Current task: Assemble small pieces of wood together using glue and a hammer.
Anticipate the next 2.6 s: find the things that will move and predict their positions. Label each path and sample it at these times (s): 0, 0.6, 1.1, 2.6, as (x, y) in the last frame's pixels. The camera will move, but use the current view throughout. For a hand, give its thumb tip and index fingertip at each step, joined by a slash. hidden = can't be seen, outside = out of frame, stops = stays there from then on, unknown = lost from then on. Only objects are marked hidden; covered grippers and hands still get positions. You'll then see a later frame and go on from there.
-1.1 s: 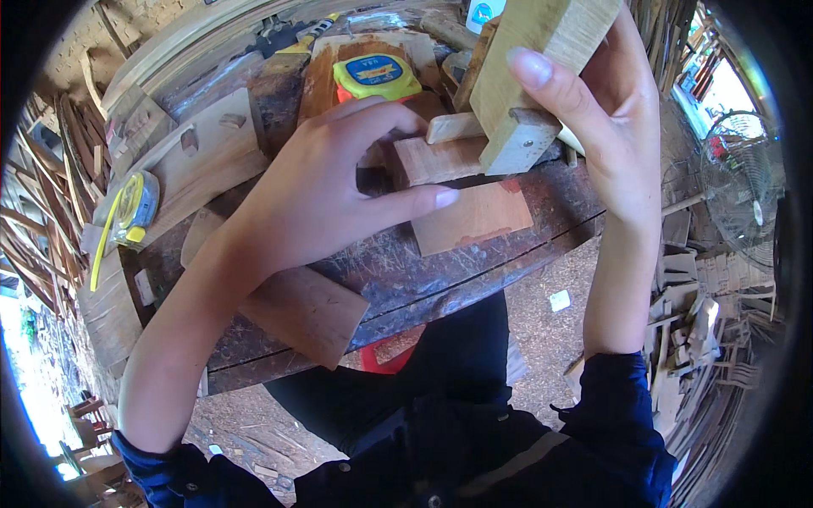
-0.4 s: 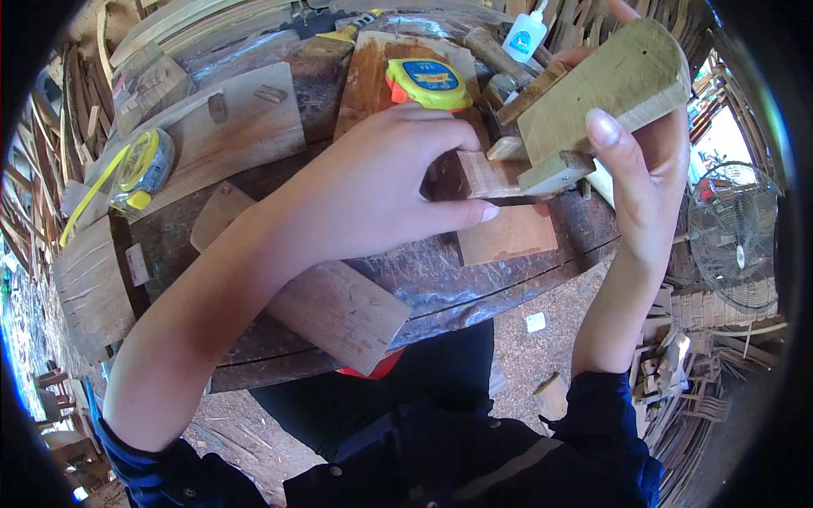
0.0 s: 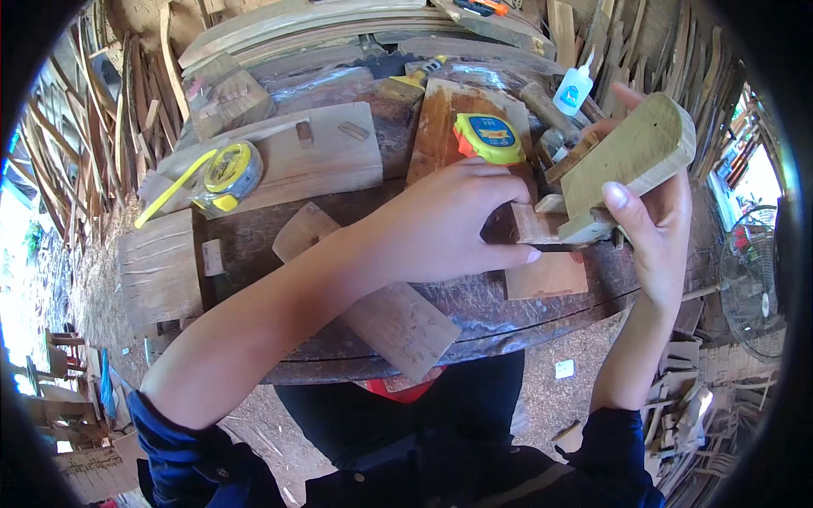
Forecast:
L-shaped wooden assembly with a rounded upright: (591, 188) (616, 191) (607, 200) (608, 202)
right hand: (614, 182)/(629, 98) (639, 185)/(640, 114) (626, 187)/(628, 125) (611, 249)/(626, 159)

